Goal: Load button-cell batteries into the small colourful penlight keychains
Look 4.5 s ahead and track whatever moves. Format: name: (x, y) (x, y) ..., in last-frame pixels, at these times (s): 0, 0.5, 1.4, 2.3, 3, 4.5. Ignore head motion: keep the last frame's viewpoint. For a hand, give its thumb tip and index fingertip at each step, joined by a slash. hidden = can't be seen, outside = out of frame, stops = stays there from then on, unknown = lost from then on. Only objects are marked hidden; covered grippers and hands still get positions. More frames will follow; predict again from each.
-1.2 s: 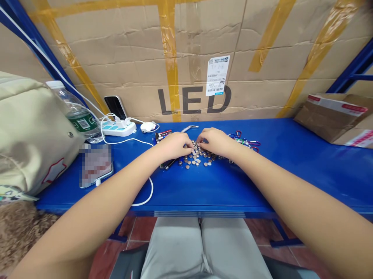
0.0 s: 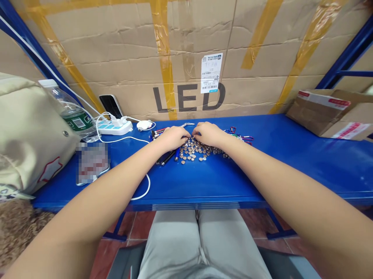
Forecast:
right hand: (196, 134)/(191, 136) (198, 139)/(196, 142) (197, 139)/(196, 140) (196, 140)/(197, 141) (203, 139)/(199, 138) (197, 139)/(193, 141)

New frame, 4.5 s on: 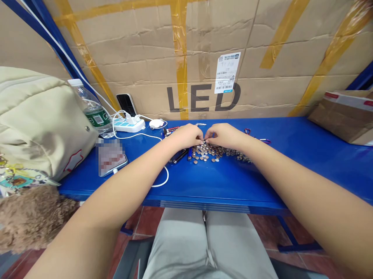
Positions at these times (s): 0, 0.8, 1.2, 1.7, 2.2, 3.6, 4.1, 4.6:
left hand: (201, 142)/(202, 143) (203, 143)/(202, 143) (202, 144)/(201, 144) (199, 144)/(201, 143) (200, 142)/(202, 143) (206, 148)/(207, 149) (207, 149)/(209, 150) (203, 147)/(206, 147)
right hand: (209, 140)/(206, 141) (208, 141)/(204, 142) (208, 142)/(206, 143) (209, 144)/(207, 144) (210, 142)/(206, 142) (223, 148)/(219, 149) (221, 148)/(218, 149) (217, 147)/(216, 148)

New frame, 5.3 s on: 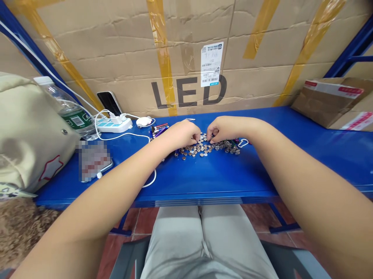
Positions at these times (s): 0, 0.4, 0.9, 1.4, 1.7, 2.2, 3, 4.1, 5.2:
right hand: (214, 142)/(209, 142) (213, 143)/(209, 144) (211, 144)/(210, 146) (210, 142)/(208, 144) (207, 133)/(204, 133) (208, 135)/(206, 136) (212, 136)/(209, 136) (210, 139)/(206, 141) (202, 143)/(198, 143)

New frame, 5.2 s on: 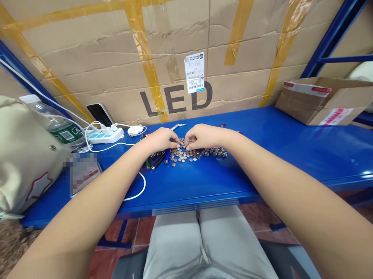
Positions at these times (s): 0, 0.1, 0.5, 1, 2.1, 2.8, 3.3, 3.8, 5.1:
left hand: (177, 146)/(179, 145) (177, 145)/(179, 144) (177, 146)/(178, 144) (178, 148)/(179, 149) (182, 151)/(184, 150) (183, 151)/(183, 151) (186, 156)/(191, 157) (186, 157)/(189, 159) (170, 139)/(170, 140)
right hand: (191, 148)/(188, 148) (189, 150)/(185, 152) (189, 150)/(185, 152) (189, 153)/(186, 155) (194, 144)/(189, 145) (202, 152)/(200, 153) (202, 152)/(200, 153) (202, 147)/(199, 148) (193, 154)/(192, 153)

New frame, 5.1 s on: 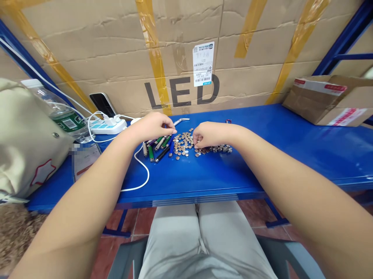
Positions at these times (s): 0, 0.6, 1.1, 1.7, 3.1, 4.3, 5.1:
left hand: (175, 132)/(174, 133) (172, 146)/(172, 146) (168, 144)/(171, 140) (173, 143)/(171, 144) (174, 137)/(175, 138) (177, 143)/(180, 143) (177, 141)/(178, 142)
right hand: (197, 148)/(196, 147) (199, 149)/(199, 148) (190, 147)/(193, 145) (188, 145)/(187, 141) (183, 139)/(179, 135) (186, 137)/(180, 138) unknown

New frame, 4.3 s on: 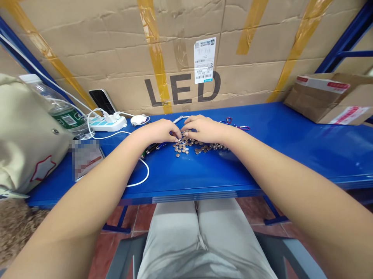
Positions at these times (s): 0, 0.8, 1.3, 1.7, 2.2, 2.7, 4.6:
silver button-cell battery: hidden (179, 140) (177, 149) (178, 148) (179, 143) hidden hidden
left hand: (177, 140)/(180, 140) (177, 138)/(178, 140) (176, 148)/(180, 149) (177, 147)/(179, 148) (179, 144)/(178, 146) (179, 136)/(176, 139) (186, 152)/(187, 153)

